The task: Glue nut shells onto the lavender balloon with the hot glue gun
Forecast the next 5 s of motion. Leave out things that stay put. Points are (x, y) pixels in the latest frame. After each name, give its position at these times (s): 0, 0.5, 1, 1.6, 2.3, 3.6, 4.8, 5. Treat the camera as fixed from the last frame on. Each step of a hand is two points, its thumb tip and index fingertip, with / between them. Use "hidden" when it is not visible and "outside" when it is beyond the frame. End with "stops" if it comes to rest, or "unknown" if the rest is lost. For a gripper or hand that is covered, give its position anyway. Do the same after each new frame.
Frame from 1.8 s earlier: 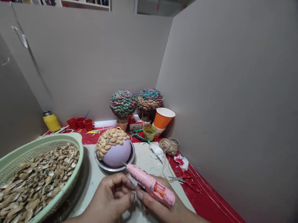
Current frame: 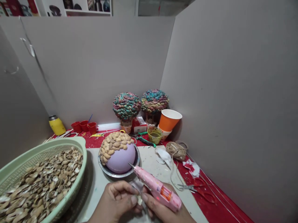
pink hot glue gun: (156, 188) (161, 195) (162, 201) (161, 199) (161, 193) (165, 198) (154, 200) (156, 201)
nut shell: (140, 200) (142, 203) (143, 207) (143, 208) (142, 205) (140, 199) (140, 203) (140, 203)
left hand: (138, 199)/(136, 196) (139, 202)/(137, 197) (141, 208)/(141, 200) (142, 209)/(142, 198) (143, 207)/(145, 196) (140, 199)/(134, 191) (137, 212)/(134, 202) (141, 208)/(139, 202)
right hand: (143, 193)/(143, 198) (144, 198)/(150, 204) (145, 201)/(144, 205) (144, 203)/(146, 205) (145, 199)/(151, 208) (153, 194)/(157, 201) (143, 209)/(141, 204) (144, 213)/(148, 212)

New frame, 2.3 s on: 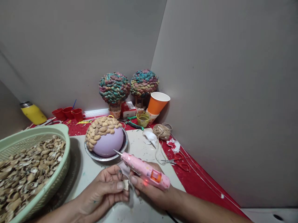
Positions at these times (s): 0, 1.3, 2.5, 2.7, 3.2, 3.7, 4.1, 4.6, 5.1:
pink hot glue gun: (145, 172) (149, 175) (138, 178) (140, 179) (141, 180) (141, 183) (143, 185) (149, 187) (144, 190)
nut shell: (126, 185) (125, 179) (124, 183) (124, 184) (126, 184) (126, 185) (124, 182) (108, 159) (109, 159)
left hand: (127, 187)/(130, 176) (124, 180)/(120, 173) (121, 192)/(119, 183) (124, 188)/(123, 182) (126, 187)/(126, 180) (127, 187)/(128, 173) (125, 185)/(119, 175) (107, 162)/(97, 163) (108, 162)/(98, 164)
right hand: (129, 179)/(135, 185) (137, 173)/(141, 179) (127, 188)/(126, 183) (128, 192)/(132, 190) (131, 186)/(137, 188) (133, 188)/(139, 189) (132, 186)/(138, 189) (136, 185)/(143, 187) (133, 191)/(142, 194)

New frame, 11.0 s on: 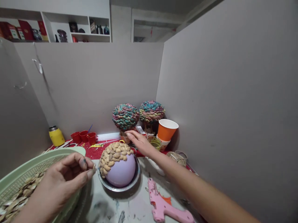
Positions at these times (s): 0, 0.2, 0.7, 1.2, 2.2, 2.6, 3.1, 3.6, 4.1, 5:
nut shell: (95, 167) (96, 160) (112, 162) (117, 161) (115, 156) hidden hidden hidden hidden hidden
left hand: (96, 172)/(85, 170) (98, 165)/(90, 163) (112, 164)/(112, 163) (115, 164)/(116, 164) (115, 155)/(114, 154) (120, 159)/(118, 142) (120, 161)/(122, 144) (118, 160)/(118, 145) (120, 161)/(119, 145) (119, 163)/(119, 146)
right hand: (127, 134)/(124, 136) (120, 135)/(116, 141) (119, 138)/(117, 139) (120, 140)/(118, 137) (123, 141)/(120, 139) stops

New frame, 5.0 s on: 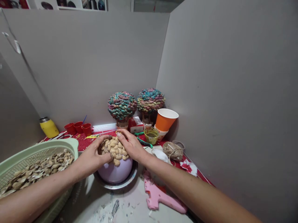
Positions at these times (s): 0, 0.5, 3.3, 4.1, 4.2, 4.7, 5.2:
pink hot glue gun: (156, 194) (156, 194) (156, 194) (156, 194) (156, 194) (152, 193) (220, 182)
left hand: (111, 156)/(112, 138) (114, 150)/(112, 138) outside (136, 208)/outside outside outside outside
right hand: (118, 134)/(115, 132) (118, 134)/(115, 132) outside outside (152, 199)/(159, 200) (162, 207)/(154, 193) (221, 195)/(193, 176)

